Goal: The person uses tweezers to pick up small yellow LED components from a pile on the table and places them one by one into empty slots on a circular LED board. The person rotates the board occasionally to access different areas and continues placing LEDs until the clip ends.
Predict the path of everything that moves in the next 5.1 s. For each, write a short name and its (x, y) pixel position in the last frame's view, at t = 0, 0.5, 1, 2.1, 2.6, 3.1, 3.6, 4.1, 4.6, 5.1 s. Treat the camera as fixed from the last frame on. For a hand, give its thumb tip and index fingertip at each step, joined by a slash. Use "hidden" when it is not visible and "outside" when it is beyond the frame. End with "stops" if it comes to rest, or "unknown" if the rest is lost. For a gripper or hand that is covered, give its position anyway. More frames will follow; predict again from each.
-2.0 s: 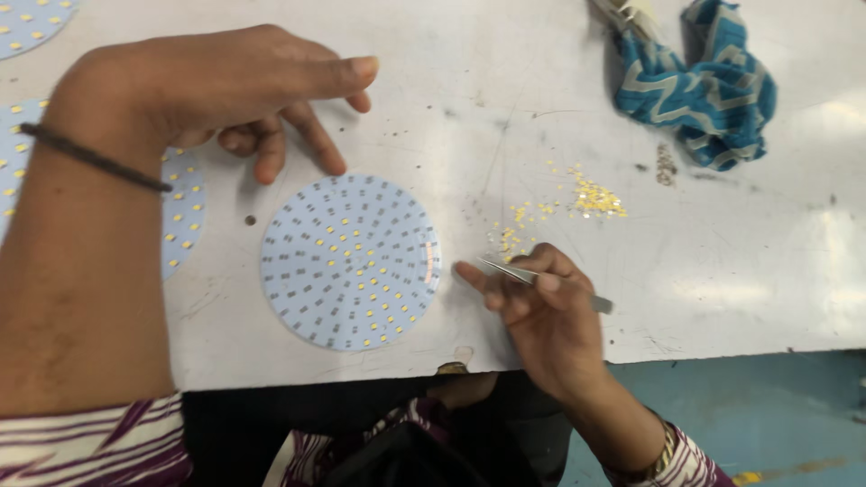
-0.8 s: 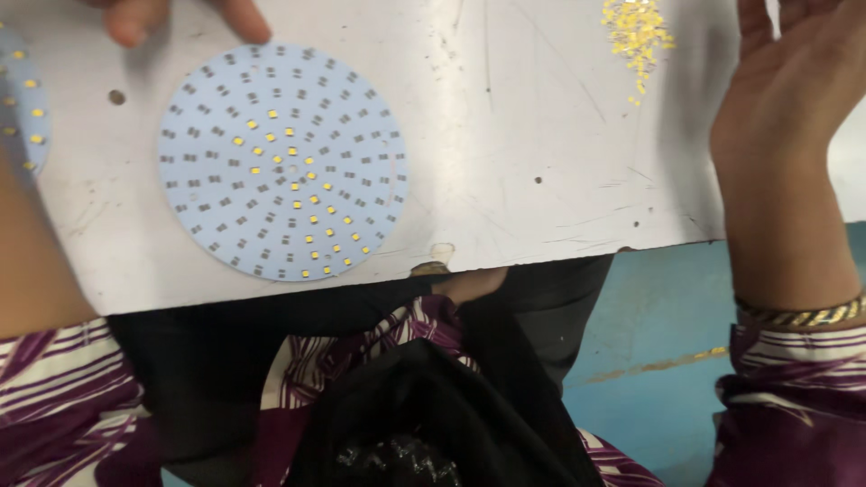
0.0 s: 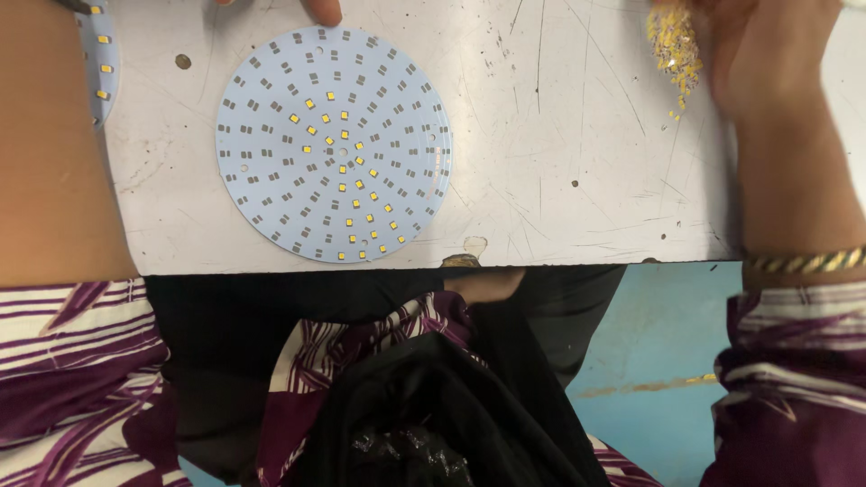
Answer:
round pale blue LED board, partly filled: (334, 143) (334, 143) (334, 143) (310, 163) (343, 137) stops
metal tweezers: (788, 43) (751, 72) (696, 189) (793, 90) (742, 192) (611, 220) (542, 216) (568, 231) (557, 203) (552, 199)
pile of small yellow LEDs: (674, 43) (651, 118) (581, 49) stops
left hand: (330, 145)/(312, 121) outside outside (83, 300)/(47, 186) outside outside outside outside outside outside
right hand: outside (754, 45)/(727, 28) (700, 175)/(644, 169) (797, 59)/(754, 59) (733, 166)/(695, 168) (618, 214)/(578, 207) (511, 187)/(531, 174) (543, 196)/(554, 186) (531, 171)/(546, 161) (524, 169)/(542, 159)

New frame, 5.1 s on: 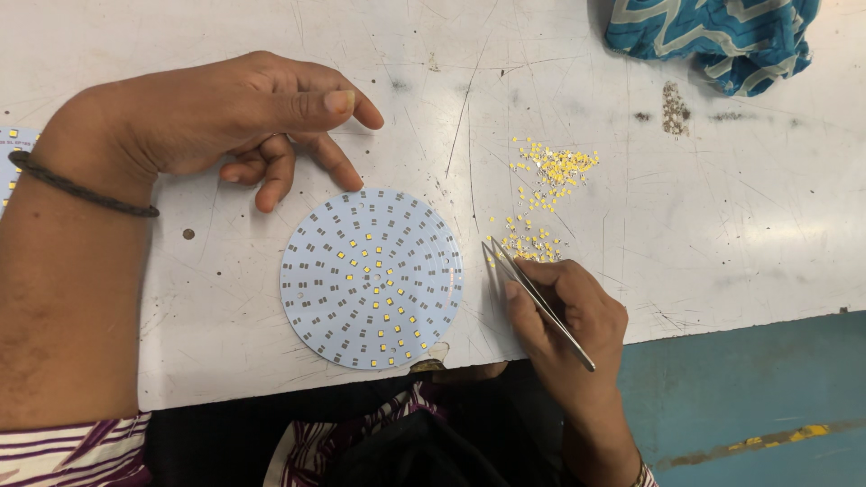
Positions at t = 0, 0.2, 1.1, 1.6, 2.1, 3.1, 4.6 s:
metal tweezers: (541, 304) (544, 304) (491, 345) (558, 320) (550, 316) (561, 340) (550, 321)
right hand: (514, 281)/(528, 272) (517, 282)/(528, 271) (455, 330)/(462, 314) (530, 299)/(538, 285) (519, 297)/(531, 281) (508, 313)/(516, 299) (517, 305)/(530, 289)

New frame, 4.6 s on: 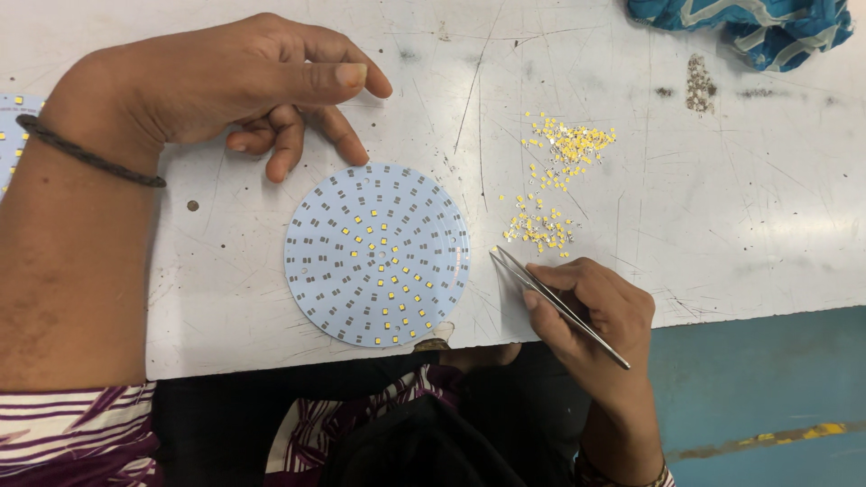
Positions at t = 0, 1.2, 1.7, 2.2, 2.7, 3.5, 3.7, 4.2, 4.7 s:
metal tweezers: (562, 308) (519, 360) (585, 313) (575, 308) (578, 312) (588, 333) (526, 383) (508, 382) (644, 328)
left hand: (359, 75)/(375, 89) (375, 96)/(363, 95) (364, 84)/(377, 90) (364, 85)/(379, 94) (361, 86)/(377, 90) (364, 86)/(379, 92) (368, 92)/(363, 94) (368, 91)/(377, 91) (366, 81)/(374, 89)
right hand: (527, 291)/(542, 275) (481, 339)/(496, 325) (557, 287)/(566, 275) (547, 285)/(562, 270) (550, 289)/(563, 273) (548, 306)/(559, 294) (495, 358)/(509, 344) (482, 356)/(496, 344) (617, 294)/(630, 294)

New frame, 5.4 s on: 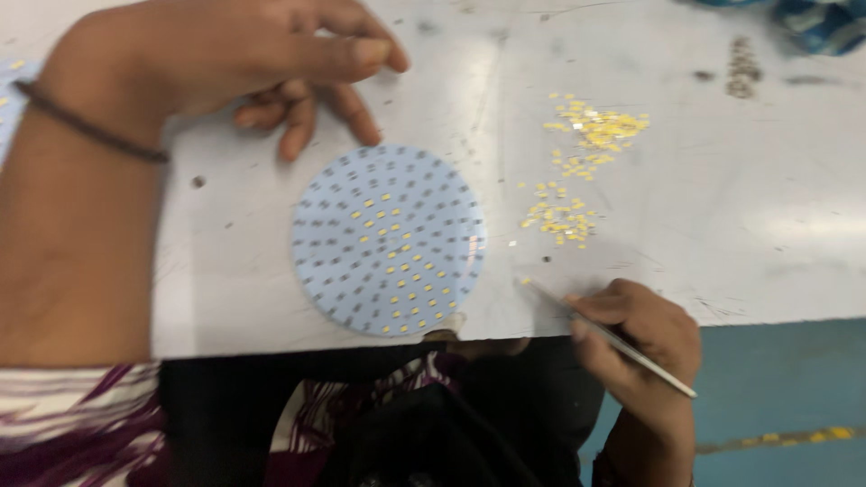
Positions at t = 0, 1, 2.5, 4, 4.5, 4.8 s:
metal tweezers: (612, 340) (662, 315) (571, 321) (594, 312) stops
left hand: (371, 63)/(388, 63) (370, 51)/(385, 60) (400, 77)/(392, 67) (400, 78)/(410, 78) stops
right hand: (569, 316)/(579, 301) (631, 293)/(644, 284) (529, 314)/(537, 295) (558, 296)/(572, 282) stops

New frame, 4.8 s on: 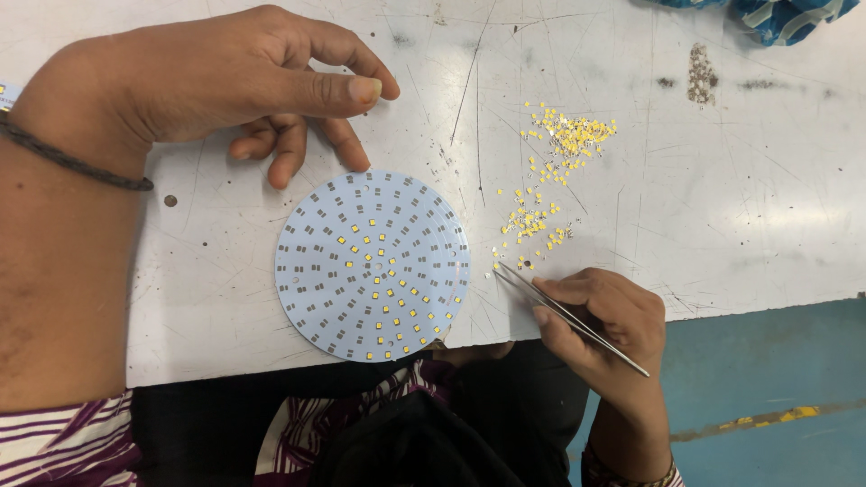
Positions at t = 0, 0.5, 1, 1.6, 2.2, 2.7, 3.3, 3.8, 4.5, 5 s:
metal tweezers: (572, 319) (667, 302) (638, 275) (537, 345) (513, 348) (566, 306) (569, 305) (487, 324) (579, 295) (576, 298)
left hand: (369, 97)/(379, 88) (375, 97)/(386, 101) (389, 90)/(388, 95) (371, 95)/(367, 89) (375, 92)/(380, 94) (375, 93)/(386, 93) (381, 97)/(390, 95) (393, 124)/(394, 114) (393, 118)/(405, 113) (396, 117)/(406, 113)
right hand: (538, 306)/(548, 292) (666, 287)/(642, 303) (674, 284)/(654, 296) (497, 330)/(511, 315) (480, 331)/(493, 316) (533, 290)/(544, 276) (529, 290)/(535, 273) (447, 318)/(451, 300) (546, 274)/(554, 264) (541, 280)/(549, 265)

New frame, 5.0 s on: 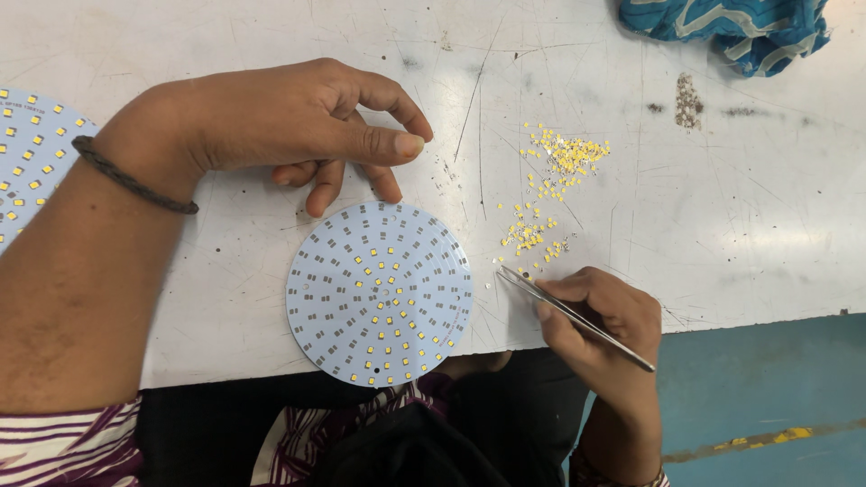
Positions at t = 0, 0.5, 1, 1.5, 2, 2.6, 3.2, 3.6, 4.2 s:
metal tweezers: (576, 319) (562, 332) (520, 358) (504, 362) (590, 318) (587, 317) (585, 321) (512, 335) (615, 321)
left hand: (411, 150)/(417, 140) (412, 153)/(415, 141) (414, 153)/(406, 141) (413, 156)/(416, 146) (414, 150)/(427, 135) (417, 150)/(422, 139) (418, 166)/(423, 156) (424, 174)/(422, 160) (419, 175)/(423, 162)
right hand: (543, 300)/(551, 287) (519, 317)/(527, 303) (477, 347)/(491, 329) (465, 353)/(478, 333) (559, 296)/(570, 289) (556, 296)/(566, 284) (540, 302)/(547, 290) (473, 335)/(478, 316) (573, 300)/(583, 293)

